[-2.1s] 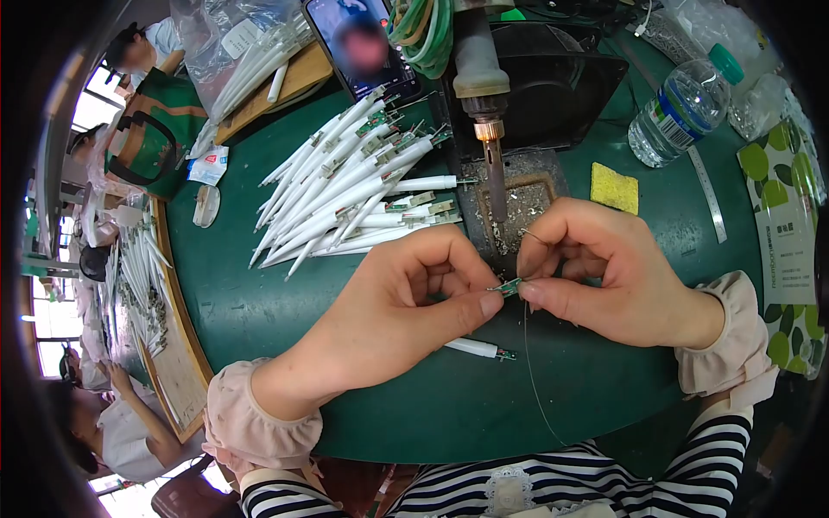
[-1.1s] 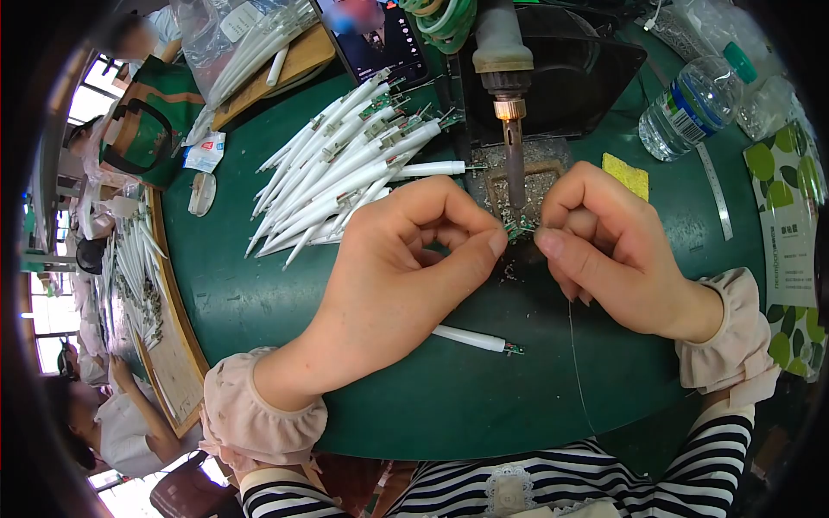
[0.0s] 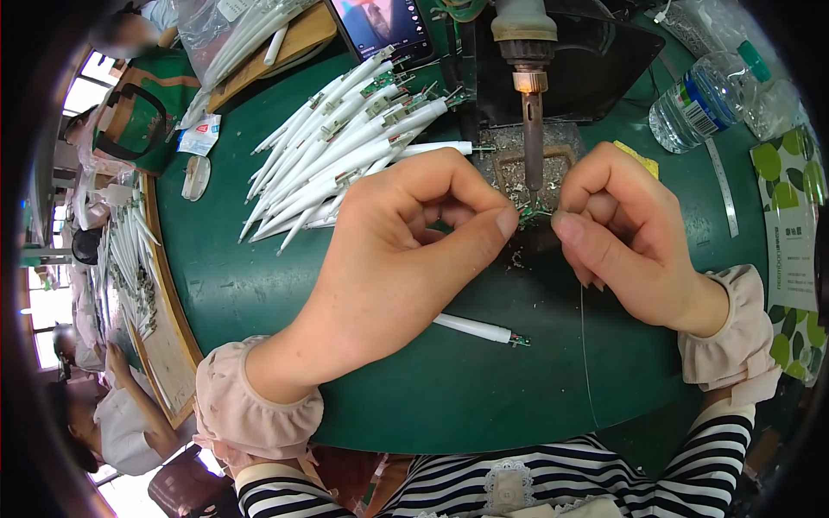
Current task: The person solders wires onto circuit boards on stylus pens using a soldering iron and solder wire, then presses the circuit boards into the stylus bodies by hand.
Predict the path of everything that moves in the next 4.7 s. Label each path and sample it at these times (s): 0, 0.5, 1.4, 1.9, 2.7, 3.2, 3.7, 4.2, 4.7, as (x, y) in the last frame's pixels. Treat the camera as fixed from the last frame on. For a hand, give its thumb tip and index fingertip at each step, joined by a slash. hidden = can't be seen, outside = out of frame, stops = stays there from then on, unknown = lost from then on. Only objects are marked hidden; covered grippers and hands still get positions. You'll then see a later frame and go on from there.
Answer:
white stylus with circuit board: (527, 214) (527, 208) (518, 206) (498, 296) (504, 305) stops
white stylus with circuit board: (369, 213) (369, 213) (369, 213) (369, 213) (502, 220) (475, 273) (458, 267) (457, 248) (452, 243)
thin solder wire: (583, 324) (575, 325) (572, 324) (574, 318) (572, 330) (564, 342) (567, 333) (567, 329) (569, 327)
left hand: (504, 223)/(497, 218) (511, 218)/(501, 210) (503, 210)/(495, 206) (514, 302)/(514, 290) (470, 232)/(474, 208) (497, 289)/(490, 258) (502, 258)/(501, 247) (500, 234)/(503, 221) (489, 235)/(495, 221)
right hand: (566, 224)/(581, 219) (562, 219)/(573, 212) (573, 203)/(574, 196) (575, 193)/(581, 189) (548, 231)/(557, 220) (541, 267)/(538, 246) (559, 238)/(555, 219) (566, 220)/(571, 211) (563, 228)/(570, 201)

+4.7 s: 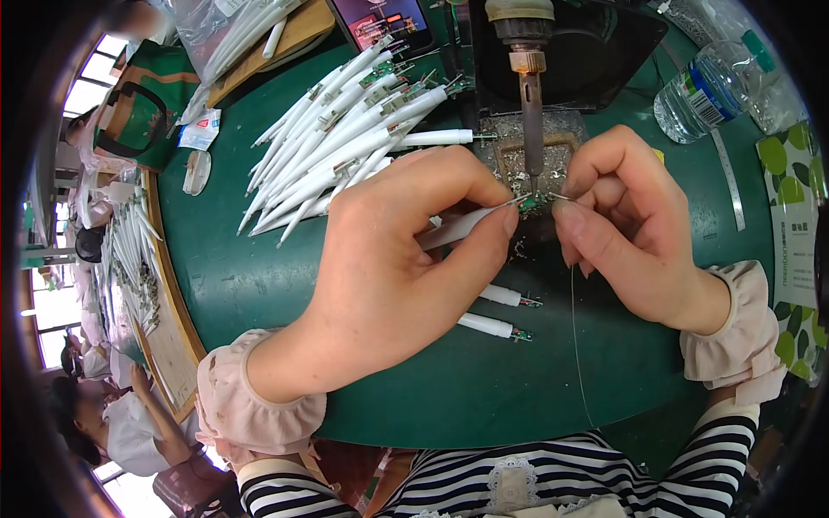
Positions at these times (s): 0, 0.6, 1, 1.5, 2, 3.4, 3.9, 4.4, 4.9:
white stylus with circuit board: (451, 231) (467, 240) (462, 231) (456, 226) (452, 227) (476, 271) stops
white stylus with circuit board: hidden hidden hidden hidden hidden (306, 262) (305, 257) (309, 252) (470, 230)
thin solder wire: (574, 319) (570, 322) (571, 320) (571, 318) hidden (566, 329) (567, 331) (567, 331) (564, 341)
left hand: (490, 223)/(496, 208) (509, 243)/(511, 226) (504, 230)/(501, 211) (498, 222)/(499, 198) (494, 220)/(497, 193) (435, 230)/(433, 210) (441, 229)/(428, 218) (436, 236)/(425, 226) (466, 249)/(457, 221)
right hand: (567, 215)/(574, 187) (548, 222)/(554, 196) (574, 206)/(580, 188) (564, 205)/(573, 190) unknown

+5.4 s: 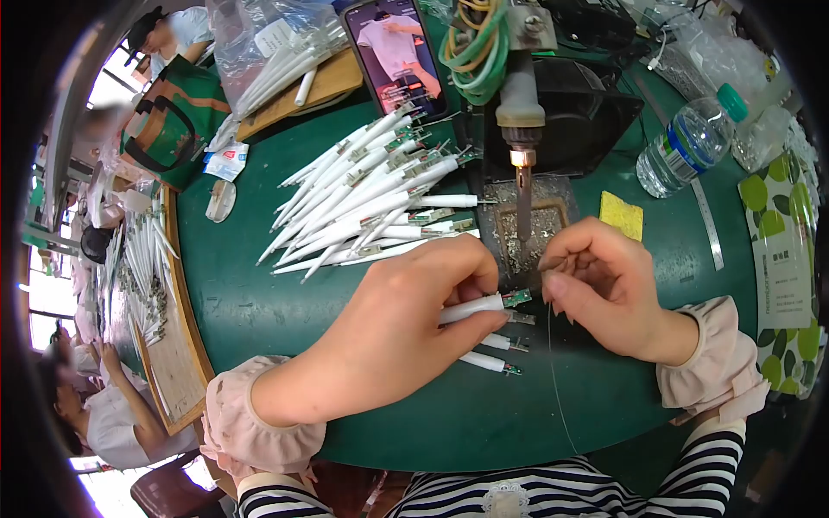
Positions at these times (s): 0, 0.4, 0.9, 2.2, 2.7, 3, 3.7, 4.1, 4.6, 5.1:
white stylus with circuit board: (464, 310) (465, 311) (508, 292) (456, 295) (455, 287) (453, 284) (454, 284) (518, 268) (465, 288) (469, 281)
thin solder wire: (552, 363) (548, 368) (554, 371) (552, 351) (548, 348) (547, 348) (548, 346) (557, 360) (556, 358) (551, 349)
left hand: (493, 322)/(487, 291) (497, 319)/(493, 297) (499, 302)/(494, 297) (493, 289)/(489, 279) (493, 277)/(494, 270) (494, 275)/(496, 268) (496, 275)/(497, 268) (497, 281)/(495, 276) (498, 282)/(495, 274) (501, 280)/(496, 266)
right hand: (547, 285)/(549, 268) (544, 299)/(540, 278) (540, 309)/(537, 291) (547, 285)/(550, 267) (546, 272)/(561, 264) (545, 263)/(562, 260) (547, 272)/(563, 259) (544, 288)/(537, 268) (541, 286)/(534, 267) (552, 283)/(552, 263)

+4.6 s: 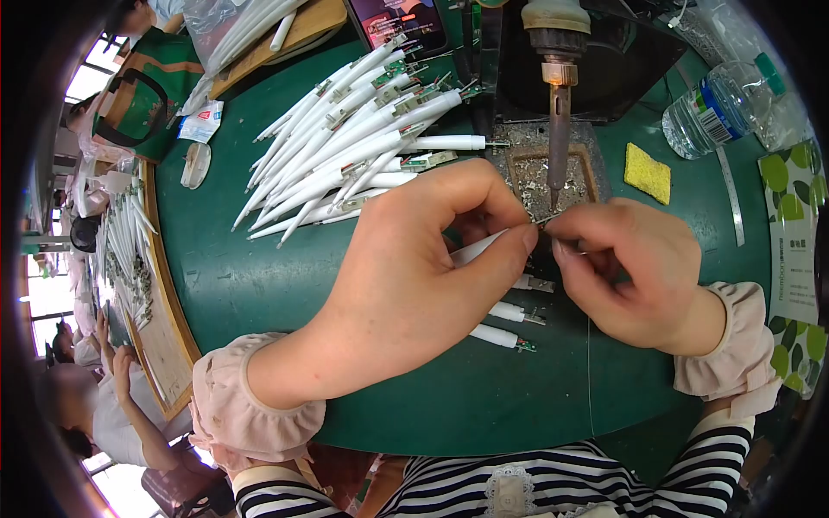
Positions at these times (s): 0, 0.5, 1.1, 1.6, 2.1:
white stylus with circuit board: (474, 250) (480, 241) (544, 208) (536, 211) (502, 275)
thin solder wire: (588, 343) (585, 333) (573, 328) (576, 327) (583, 344)
left hand: (516, 243)/(512, 233) (521, 241)/(515, 223) (525, 219)/(518, 209) (517, 225)/(510, 216) (501, 284)/(500, 250)
right hand: (570, 249)/(565, 225) (587, 247)/(590, 221) (586, 220)/(594, 200) (588, 215)/(597, 195) (580, 228)/(590, 213)

